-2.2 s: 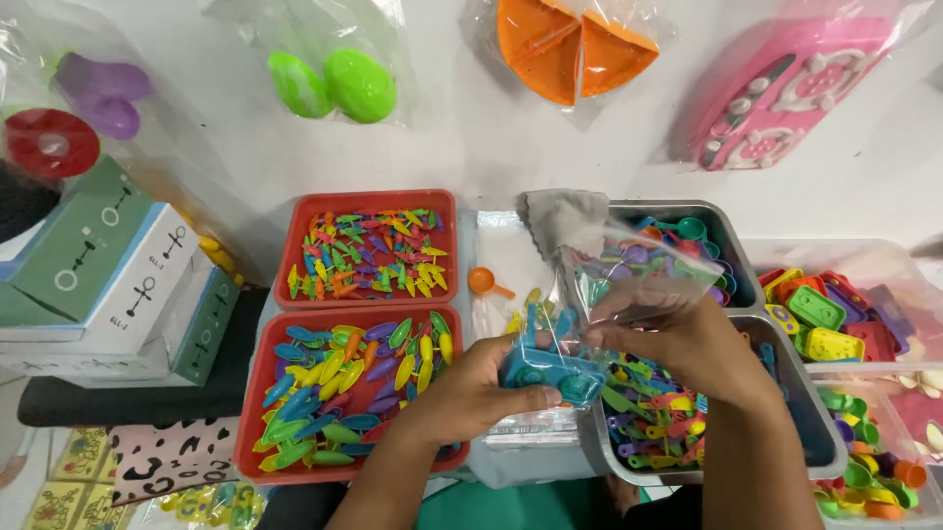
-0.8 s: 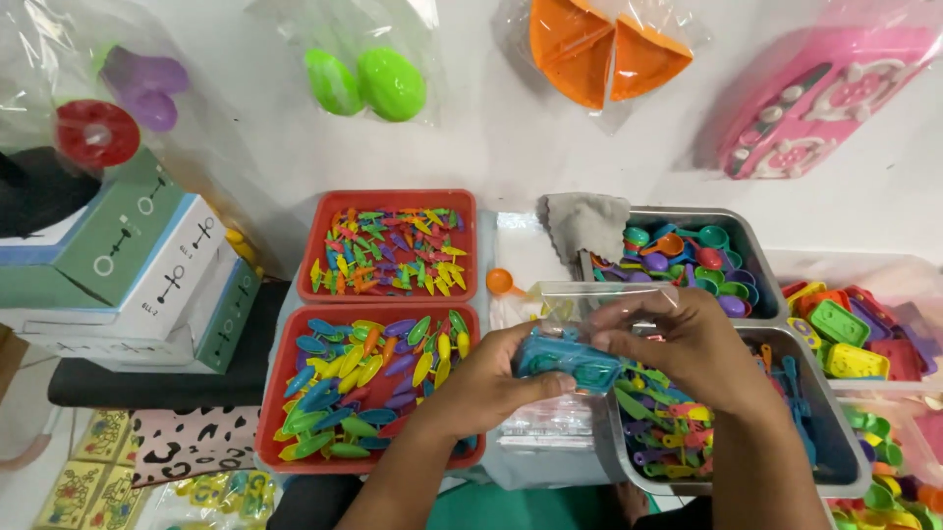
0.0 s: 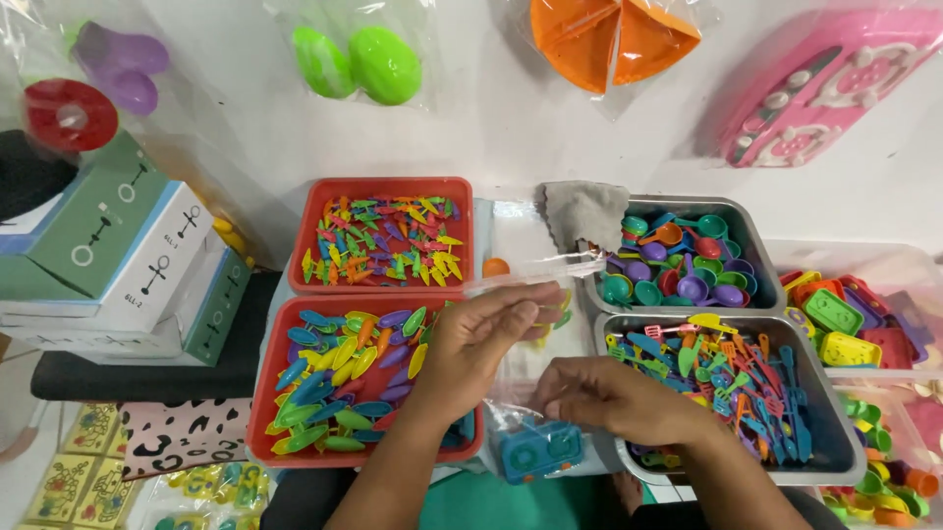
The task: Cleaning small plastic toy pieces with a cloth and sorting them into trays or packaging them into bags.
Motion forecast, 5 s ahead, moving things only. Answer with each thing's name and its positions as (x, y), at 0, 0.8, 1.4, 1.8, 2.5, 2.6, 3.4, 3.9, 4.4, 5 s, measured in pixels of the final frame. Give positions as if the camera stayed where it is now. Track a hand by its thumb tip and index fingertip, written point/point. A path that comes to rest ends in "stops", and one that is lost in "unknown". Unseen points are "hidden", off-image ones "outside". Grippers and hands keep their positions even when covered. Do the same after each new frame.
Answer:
blue toy stove: (539, 449) (531, 433) (526, 428) (525, 425) (531, 423) (527, 422) (526, 422) (526, 424) (526, 418) (536, 415)
pair of yellow toy corn cobs: (561, 309) (561, 309) hidden hidden (540, 283) (562, 256) (561, 275) (560, 285) (619, 291) (567, 285)
left hand: (532, 314)/(552, 291) (521, 308)/(538, 289) (515, 303)/(534, 288) (510, 299)/(525, 282) (524, 305)/(534, 283) (522, 301)/(529, 279) (523, 306)/(531, 280) (522, 309)/(533, 283) (535, 322)/(542, 290) (560, 353)/(571, 319)
right hand: (558, 413)/(547, 416) (603, 335)/(599, 305) (546, 314)/(545, 292) (534, 282)/(523, 273) (559, 282)/(572, 270) (596, 262)/(592, 247) (578, 301)/(583, 287) (583, 288)/(583, 273) (664, 309)/(653, 276) (607, 324)/(594, 288)

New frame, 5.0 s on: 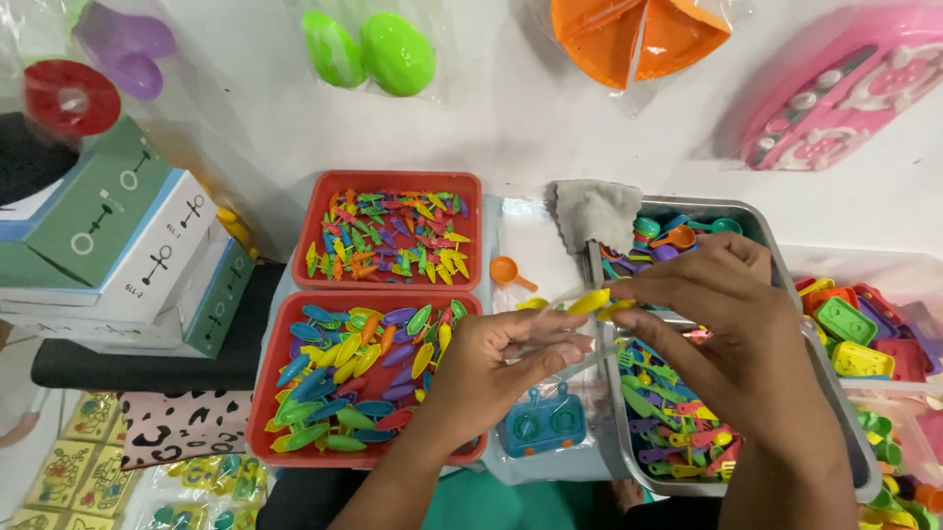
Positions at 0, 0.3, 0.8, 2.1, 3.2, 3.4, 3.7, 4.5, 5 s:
clear zip bag: (548, 371) (551, 370) (547, 374) (645, 299) (610, 263) (610, 261) (584, 285) (614, 284) (621, 297)
blue toy stove: (542, 423) (546, 420) (545, 425) (600, 384) (580, 396) (578, 396) (575, 388) (580, 368) (584, 375)
pair of yellow toy corn cobs: (598, 305) (578, 320) (561, 325) (601, 323) (578, 343) (573, 356) (569, 349) (578, 331) (591, 343)
left hand: (569, 359)/(580, 323) (574, 357)/(583, 340) (568, 354)/(574, 340) (585, 386)/(611, 374) (575, 406)/(590, 370) (572, 404)/(585, 373) (573, 392)/(571, 315) (576, 398)/(572, 387) (580, 401)/(588, 371)
right hand: (620, 332)/(608, 294) (599, 344)/(587, 304) (574, 357)/(574, 292) (641, 298)/(627, 281) (606, 330)/(593, 292) (594, 336)/(579, 309) (589, 346)/(587, 331) (618, 329)/(608, 307) (598, 332)/(590, 309)

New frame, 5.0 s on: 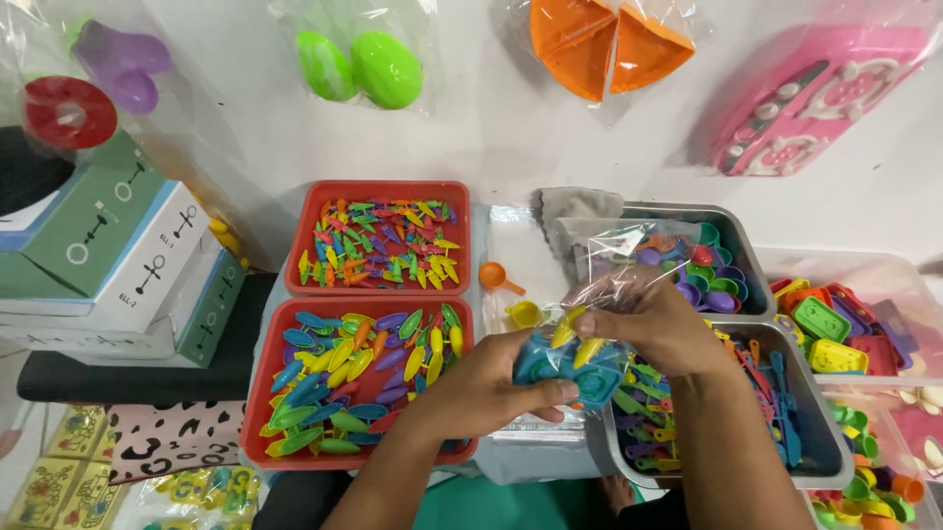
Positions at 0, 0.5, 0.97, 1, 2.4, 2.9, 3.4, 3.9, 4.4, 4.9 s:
clear zip bag: (604, 294) (590, 286) (596, 288) (596, 289) (603, 273) (519, 342) (520, 346) (518, 343) (520, 348) (532, 350)
blue toy stove: (570, 370) (561, 354) (567, 358) (567, 358) (557, 344) (521, 426) (515, 408) (514, 411) (516, 410) (521, 403)
pair of yellow toy corn cobs: (576, 339) (561, 321) (556, 327) (556, 327) (554, 354) (508, 443) (504, 424) (506, 429) (506, 427) (510, 417)
pair of green toy vegetables: (544, 317) (544, 317) (544, 317) (544, 317) (544, 317) (544, 317) (544, 317) (583, 289) (625, 258) (592, 289)
left hand: (567, 393)/(574, 366) (562, 381)/(565, 346) (572, 397)/(565, 364) (572, 397)/(564, 363) (566, 401)/(547, 321) (505, 288)/(522, 270) (512, 289)/(530, 274) (507, 290)/(527, 276) (515, 297)/(536, 282) (534, 318)/(547, 296)
right hand: (584, 328)/(575, 307) (591, 324)/(575, 283) (580, 306)/(567, 299) (582, 302)/(569, 295) (576, 325)/(566, 312) (544, 434)/(521, 399) (568, 319)/(565, 302) (570, 339)/(577, 311) (624, 283)/(634, 267) (619, 310)/(619, 284)

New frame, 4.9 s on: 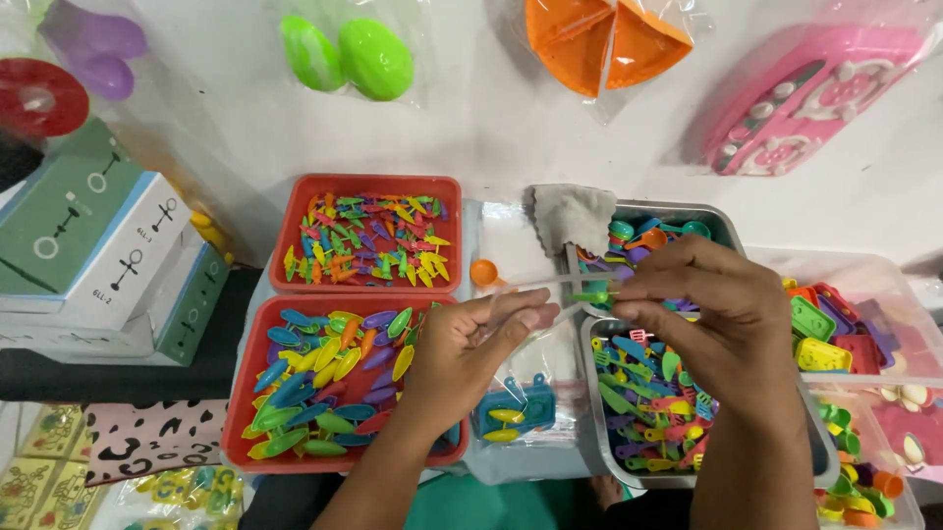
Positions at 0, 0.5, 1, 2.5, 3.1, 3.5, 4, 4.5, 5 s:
clear zip bag: (528, 356) (542, 354) (544, 354) (663, 259) (623, 261) (583, 303) (593, 311) (561, 306) (554, 308)
blue toy stove: (516, 411) (526, 410) (527, 416) (582, 391) (565, 373) (560, 366) (557, 371) (545, 349) (540, 344)
pair of yellow toy corn cobs: (504, 425) (513, 426) (514, 431) (555, 390) (544, 375) (540, 373) (541, 389) (535, 358) (531, 356)
pair of green toy vegetables: (592, 296) (593, 288) (592, 297) (667, 296) (599, 346) (585, 343) (579, 376) (583, 357) (575, 349)
left hand: (530, 323)/(544, 301) (542, 334)/(556, 305) (544, 342)/(557, 306) (587, 414)/(598, 377) (572, 392)/(570, 355) (567, 386)/(561, 351) (571, 398)/(574, 355) (565, 376)/(564, 330) (565, 374)/(552, 334)
right hand: (618, 317)/(619, 290) (615, 297)/(609, 272) (623, 308)/(608, 289) (644, 324)/(620, 256) (698, 260)/(647, 246) (605, 335)/(596, 311) (593, 355)/(586, 338) (589, 338)/(582, 306) (589, 352)/(579, 311)

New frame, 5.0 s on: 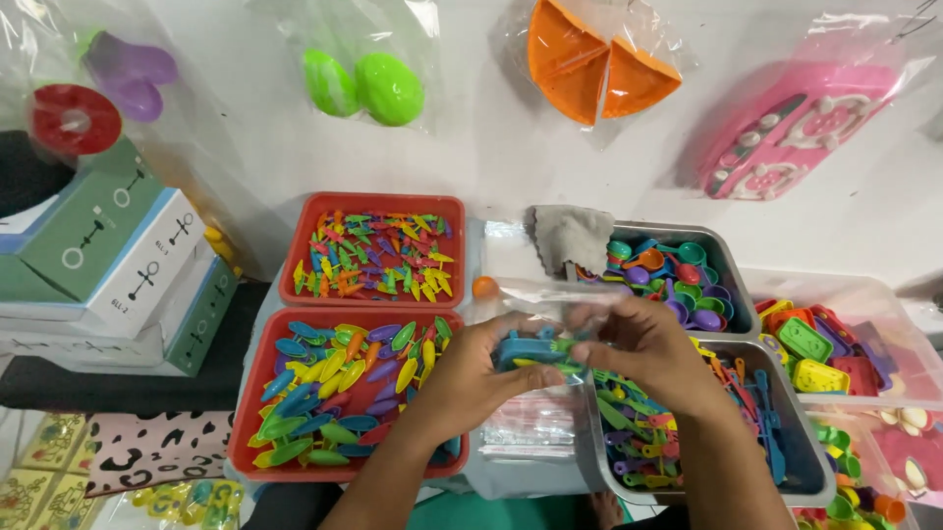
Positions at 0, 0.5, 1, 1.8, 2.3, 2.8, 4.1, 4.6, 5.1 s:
clear zip bag: (548, 318) (555, 314) (553, 318) (519, 357) (527, 363) (518, 366) (534, 373) (535, 372) (531, 380)
blue toy stove: (535, 352) (542, 352) (546, 357) (525, 441) (527, 433) (517, 430) (529, 420) stops
pair of yellow toy corn cobs: (526, 364) (530, 362) (541, 369) (513, 454) (516, 447) (507, 445) (515, 431) (518, 437) (514, 440)
pair of green toy vegetables: (567, 355) (576, 360) (573, 362) (542, 442) (544, 427) (535, 424) (548, 422) (550, 430) (548, 433)
yellow toy pot: (519, 326) (519, 326) (519, 326) (519, 326) (519, 326) (519, 326) (560, 326) (547, 333) (540, 360)
left hand: (558, 379)/(546, 343) (562, 380)/(554, 343) (569, 395)/(549, 308) (508, 303)/(526, 281) (514, 307)/(525, 290) (518, 311)/(523, 287) (557, 357)/(554, 314) (549, 340)/(555, 306) (520, 302)/(552, 288)
right hand: (582, 360)/(572, 321) (585, 336)/(577, 322) (587, 325)/(572, 319) (548, 424)/(530, 401) (551, 322)/(555, 317) (531, 336)/(534, 329) (580, 350)/(572, 323) (580, 342)/(645, 238) (529, 404)/(513, 373)

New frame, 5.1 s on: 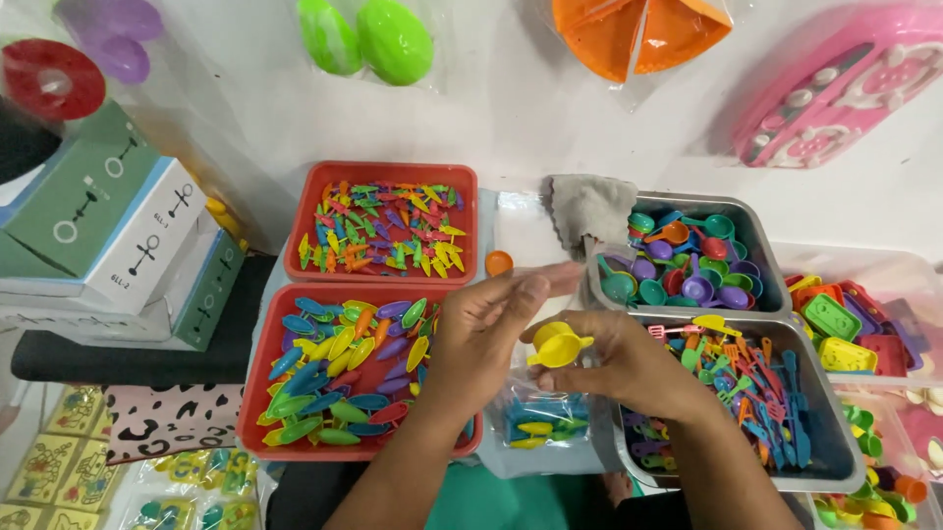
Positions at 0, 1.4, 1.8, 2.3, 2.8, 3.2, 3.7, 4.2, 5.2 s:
clear zip bag: (548, 368) (660, 245) (487, 182) (454, 181) (611, 253) (685, 299) (701, 314) (670, 269) (631, 257)
blue toy stove: (545, 418) (592, 371) (516, 300) (476, 295) (558, 351) (570, 362) (575, 369) (586, 373) (585, 376)
pair of yellow toy corn cobs: (530, 436) (569, 397) (490, 332) (453, 325) hidden hidden hidden (559, 392) (558, 387)
pair of green toy vegetables: (567, 428) (613, 394) (530, 309) (487, 307) (564, 367) (574, 374) (586, 383) (597, 392) (598, 387)
yellow toy pot: (557, 346) (586, 334) (480, 273) (446, 275) (538, 331) (571, 347) (577, 355) (578, 341) (563, 333)
orange toy frying pan: (500, 264) hidden hidden (508, 264) (735, 200) (867, 278) (740, 326) (663, 290) (603, 327)
left hand: (539, 286)/(573, 270) (599, 379)/(602, 348) (511, 302)/(516, 291) (473, 301)/(471, 293) (556, 358)/(560, 328) (590, 371)/(569, 343) (597, 381)/(574, 348) (594, 370)/(586, 356) (594, 353)/(592, 335)
right hand: (544, 391)/(527, 358) (626, 336)/(618, 302) (626, 302)/(615, 264) (534, 282)/(533, 272) (781, 225)/(783, 199) (928, 318)/(942, 300) (811, 323)/(831, 263) (674, 315)/(659, 259) (628, 315)/(626, 312)

